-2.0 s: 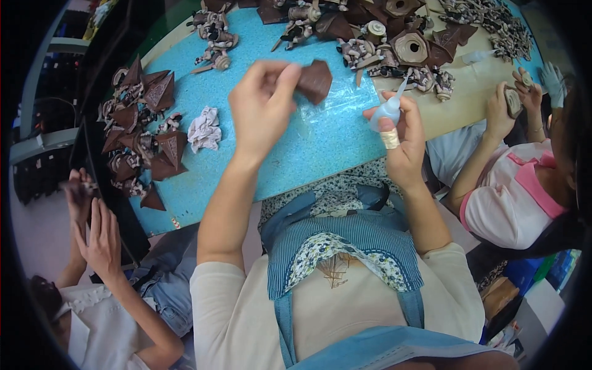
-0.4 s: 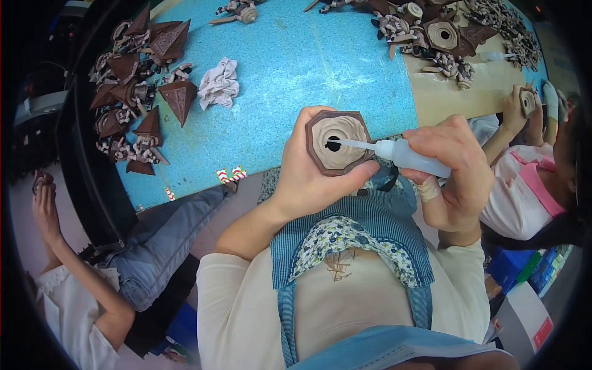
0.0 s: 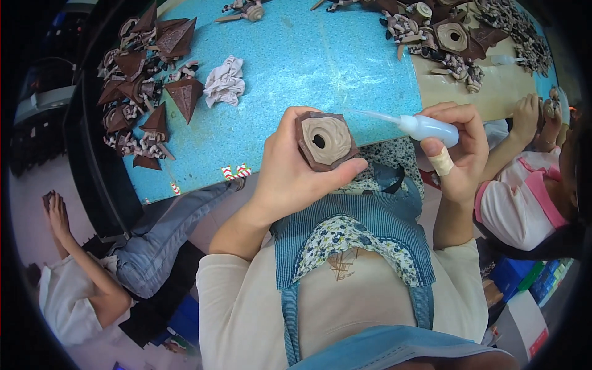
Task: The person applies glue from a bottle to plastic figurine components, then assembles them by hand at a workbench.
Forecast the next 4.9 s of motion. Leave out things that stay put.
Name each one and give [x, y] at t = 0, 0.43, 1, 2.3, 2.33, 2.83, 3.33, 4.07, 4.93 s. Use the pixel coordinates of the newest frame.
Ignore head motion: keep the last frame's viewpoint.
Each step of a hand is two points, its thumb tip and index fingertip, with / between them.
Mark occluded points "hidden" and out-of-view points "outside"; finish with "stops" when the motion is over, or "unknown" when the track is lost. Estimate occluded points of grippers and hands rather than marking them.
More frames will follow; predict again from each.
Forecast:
translucent glue bottle: [426, 129] [403, 146] [402, 104] [381, 59] [376, 59] stops
brown pyramid base: [326, 141] [328, 145] [301, 132] [255, 114] [250, 115] [225, 109] [249, 109] [345, 128] [347, 145]
small warrior figurine: [245, 12] [245, 12] [245, 12] [245, 12] [245, 12] [254, 12] [289, 60] [367, 138] [361, 140]
left hand: [356, 169]/[327, 118] [357, 171]/[329, 122] [331, 156]/[290, 106] [281, 121]/[231, 96] [275, 119]/[220, 100] [264, 93]/[181, 116] [270, 141]/[214, 94] [372, 147]/[329, 103] [370, 179]/[354, 116]
right hand: [421, 142]/[435, 119] [402, 160]/[413, 139] [401, 121]/[403, 87] [386, 72]/[386, 46] [390, 73]/[393, 44] [261, 25]/[261, 12] [287, 75]/[287, 42] [365, 125]/[380, 97] [358, 147]/[350, 120]

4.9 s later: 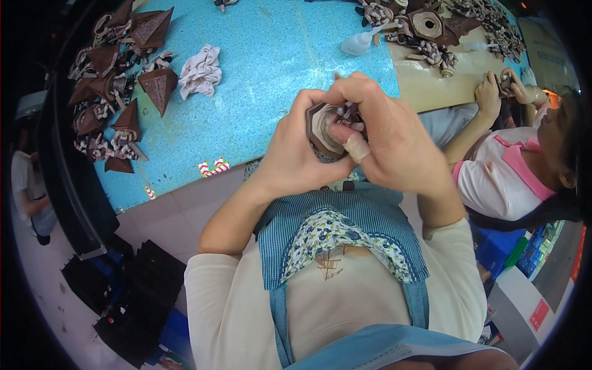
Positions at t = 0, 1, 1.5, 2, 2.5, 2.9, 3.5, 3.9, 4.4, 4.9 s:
translucent glue bottle: [357, 43] [364, 50] [410, 62] [401, 121] [385, 126] [392, 120] [365, 72] [347, 64] stops
brown pyramid base: [328, 129] [157, 91] stops
brown pyramid base: hidden hidden [315, 22] [314, 121] [308, 122] [313, 120] [272, 82] [234, 62] [273, 61] [230, 83]
small warrior figurine: hidden hidden hidden [401, 28] [401, 28] [401, 28] [401, 28] [401, 28] [427, 33] [445, 72]
left hand: [356, 161]/[336, 99] [343, 10]/[336, 1] outside/[310, 0] [350, 164]/[318, 95] [348, 164]/[316, 97] [349, 161]/[318, 101] [302, 125]/[261, 57] [275, 84]/[192, 41] [318, 62]/[238, 64] [313, 50]/[196, 102]
right hand: [343, 127]/[336, 99] [355, 61]/[365, 46] [398, 72]/[398, 49] [395, 139]/[401, 107] [380, 147]/[390, 113] [382, 145]/[395, 111] [355, 88]/[358, 65] [399, 61]/[400, 31] [428, 38]/[429, 27] [464, 80]/[452, 64]

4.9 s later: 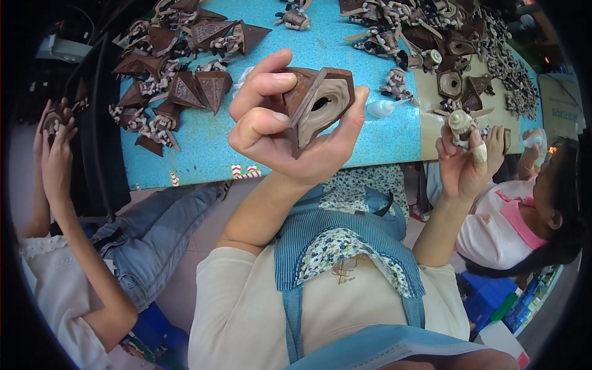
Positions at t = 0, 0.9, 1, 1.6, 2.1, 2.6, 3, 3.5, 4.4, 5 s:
translucent glue bottle: [381, 108] [381, 108] [381, 108] [381, 108] [381, 108] [381, 108] [381, 108] [438, 126] [431, 140] [417, 161]
brown pyramid base: [316, 106] [375, 179] [375, 180] [368, 170] [351, 176] [332, 158] [155, 79] stops
small warrior figurine: [462, 128] [415, 191] [409, 192] [392, 171] [372, 168] [353, 156] hidden hidden hidden hidden
brown pyramid base: hidden hidden hidden hidden hidden hidden hidden [461, 41] [332, 134] [350, 152]
left hand: [368, 96]/[280, 112] [385, 193]/[372, 151] [386, 191]/[371, 152] [375, 178]/[373, 147] [365, 207]/[366, 151] [347, 180]/[324, 130] [266, 69]/[283, 51] [460, 40]/[459, 23] [348, 151]/[338, 115] [375, 188]/[361, 132]
right hand: [476, 136]/[468, 121] [410, 186]/[421, 152] [400, 185]/[414, 151] [380, 173]/[392, 147] [378, 187]/[387, 133] [347, 161]/[359, 123] [381, 124]/[394, 92] [426, 127]/[434, 109] [419, 152]/[425, 128] [407, 179]/[421, 154]

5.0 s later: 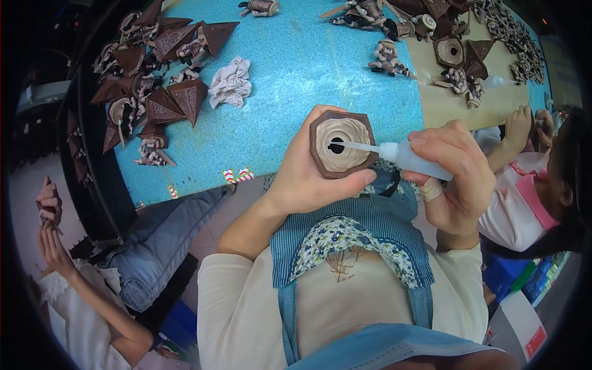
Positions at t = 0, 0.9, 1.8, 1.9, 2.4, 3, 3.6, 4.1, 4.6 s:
translucent glue bottle: [413, 158] [334, 52] [324, 48] stops
brown pyramid base: [341, 144] [273, 126] [330, 119] [323, 113] [320, 134] [368, 140] [369, 148] [377, 155] [123, 92]
small warrior figurine: [388, 58] [388, 58] [390, 98] [387, 106] [398, 113] [385, 147] [382, 148] hidden hidden
left hand: [373, 182]/[352, 120] [294, 157]/[255, 85] [369, 123]/[299, 104] [364, 128]/[292, 100] [346, 162]/[315, 105] [387, 158]/[362, 110] [391, 161]/[370, 119] [375, 186]/[392, 141] [194, 86]/[219, 49]
right hand: [407, 173]/[421, 144] [326, 71]/[325, 46] [397, 108]/[397, 93] [393, 123]/[393, 103] [394, 120]/[397, 101] [376, 159]/[387, 139] [381, 161]/[388, 141] [401, 164]/[372, 156] [328, 67]/[328, 30]

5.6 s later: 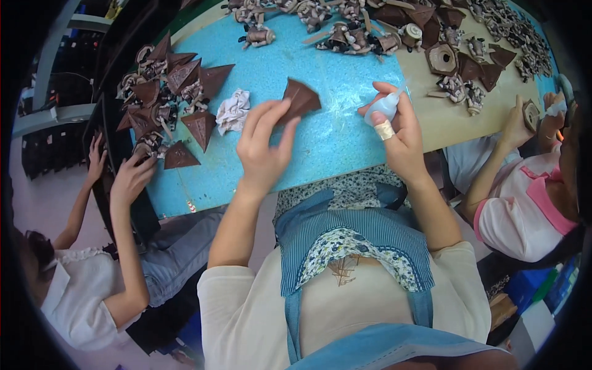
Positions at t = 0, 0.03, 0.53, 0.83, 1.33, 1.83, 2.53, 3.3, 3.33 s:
translucent glue bottle: [382, 109] [384, 110] [403, 121] [402, 166] [391, 184] [408, 133] [338, 84] stops
brown pyramid base: [299, 100] [294, 108] [306, 116] [334, 160] [338, 171] [327, 170] [265, 128] [282, 139] [281, 141]
small warrior figurine: [410, 35] [410, 35] [410, 35] [410, 35] [410, 35] [410, 35] [410, 35] [398, 115] [393, 118]
left hand: [289, 109]/[278, 87] [288, 122]/[275, 99] [325, 130]/[294, 99] [356, 197]/[343, 135] [357, 209]/[350, 148] [349, 198]/[329, 150] [300, 142]/[234, 107] [331, 130]/[248, 142] [330, 131]/[247, 144]
right hand: [372, 112]/[372, 89] [373, 113]/[374, 89] [398, 132]/[401, 104] [403, 177]/[408, 150] [399, 189]/[397, 169] [403, 148]/[411, 122] [400, 59]/[414, 39] [396, 119]/[398, 97] [391, 122]/[395, 99]

